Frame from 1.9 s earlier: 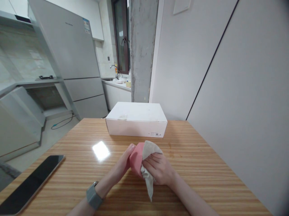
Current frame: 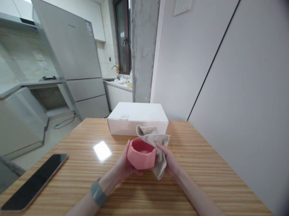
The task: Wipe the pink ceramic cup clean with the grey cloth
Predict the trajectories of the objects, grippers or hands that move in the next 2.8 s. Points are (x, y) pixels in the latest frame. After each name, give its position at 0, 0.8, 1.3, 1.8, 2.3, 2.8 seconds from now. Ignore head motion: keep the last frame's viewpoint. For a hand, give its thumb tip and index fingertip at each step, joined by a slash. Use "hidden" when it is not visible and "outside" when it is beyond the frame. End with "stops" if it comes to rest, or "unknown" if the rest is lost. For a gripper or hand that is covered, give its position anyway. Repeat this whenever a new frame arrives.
pink ceramic cup: (141, 155) (147, 164) (143, 150) (146, 159) (147, 159) (145, 154)
grey cloth: (156, 146) (153, 146) (150, 140) (152, 142) (155, 142) (151, 141)
left hand: (131, 141)/(145, 147) (138, 145)/(148, 151) (134, 141)/(141, 137) (137, 146)/(146, 150) (136, 145)/(146, 151) (136, 146)/(142, 146)
right hand: (156, 142)/(148, 146) (156, 142)/(153, 142) (153, 141)/(151, 135) (155, 140)/(152, 139) (157, 140)/(154, 138) (155, 141)/(152, 137)

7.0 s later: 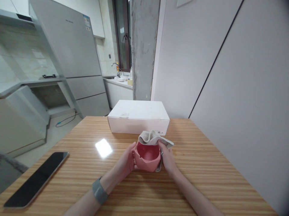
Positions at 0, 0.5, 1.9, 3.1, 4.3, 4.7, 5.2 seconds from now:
pink ceramic cup: (147, 157) (145, 148) (162, 148) (190, 147) (187, 146) stops
grey cloth: (155, 141) (159, 138) (223, 201) (220, 198) stops
left hand: (137, 144)/(146, 147) (139, 144)/(141, 137) (161, 148)/(156, 140) (198, 161)/(183, 137) (134, 186)/(132, 195) stops
right hand: (159, 140)/(156, 138) (160, 138)/(156, 137) (214, 181)/(211, 165) (213, 168)/(213, 154) (157, 189)/(157, 198) stops

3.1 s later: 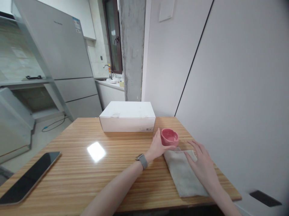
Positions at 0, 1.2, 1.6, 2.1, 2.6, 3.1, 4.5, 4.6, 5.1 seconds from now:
left hand: (175, 148)/(165, 131) (123, 174)/(122, 182) stops
right hand: (186, 153)/(187, 142) (142, 173)/(142, 181) stops

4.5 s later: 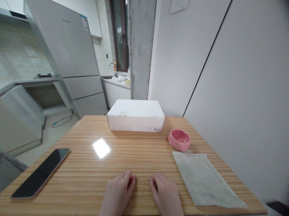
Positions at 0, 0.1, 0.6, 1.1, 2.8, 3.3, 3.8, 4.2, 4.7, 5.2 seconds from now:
pink ceramic cup: (179, 140) (179, 140) (179, 140) (179, 140) (106, 134) stops
grey cloth: (204, 180) (204, 180) (204, 180) (204, 180) (204, 178) (191, 175) (111, 179) (84, 179) (80, 180) (80, 180)
left hand: (132, 176)/(131, 184) (132, 175)/(131, 183) (132, 176)/(131, 183) (138, 175)/(138, 178) (111, 137)/(100, 128) (123, 151)/(119, 137) (98, 175)/(99, 160) (78, 178)/(76, 162) (136, 176)/(137, 183) (136, 177)/(136, 184)
right hand: (151, 177)/(152, 186) (152, 177)/(152, 186) (152, 177)/(152, 186) (152, 177)/(153, 186) (185, 189)/(192, 176) (177, 183)/(177, 171) unknown

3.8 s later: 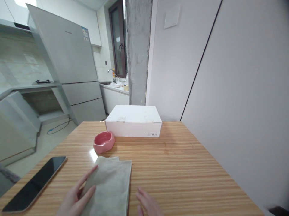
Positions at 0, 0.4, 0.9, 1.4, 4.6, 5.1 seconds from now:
grey cloth: (109, 187) (81, 188) (76, 190) (76, 190) hidden (151, 172)
left hand: (95, 184)/(96, 168) (75, 187)/(72, 171) (134, 184)/(135, 190) (134, 185)/(134, 192) unknown

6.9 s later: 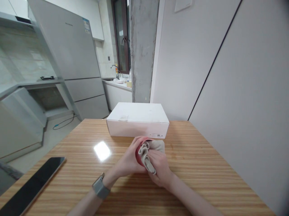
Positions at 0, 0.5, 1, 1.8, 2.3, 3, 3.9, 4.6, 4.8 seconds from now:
grey cloth: (150, 154) (146, 163) (155, 149) (151, 158) (156, 152) (156, 153) (155, 156) (156, 151) (161, 138)
left hand: (151, 171)/(150, 140) (142, 141)/(150, 146) (143, 142)/(151, 141) (141, 143)/(152, 146) (144, 147)/(151, 142) (144, 150)/(149, 143) (143, 147)/(150, 144) (142, 146)/(144, 143) (132, 139)/(138, 140)
right hand: (146, 167)/(141, 163) (144, 175)/(138, 168) (150, 158)/(147, 157) (149, 169)/(143, 161) (152, 160)/(147, 156) (152, 163)/(147, 159) (151, 167)/(146, 158) (155, 154)/(155, 155) (169, 135)/(165, 136)

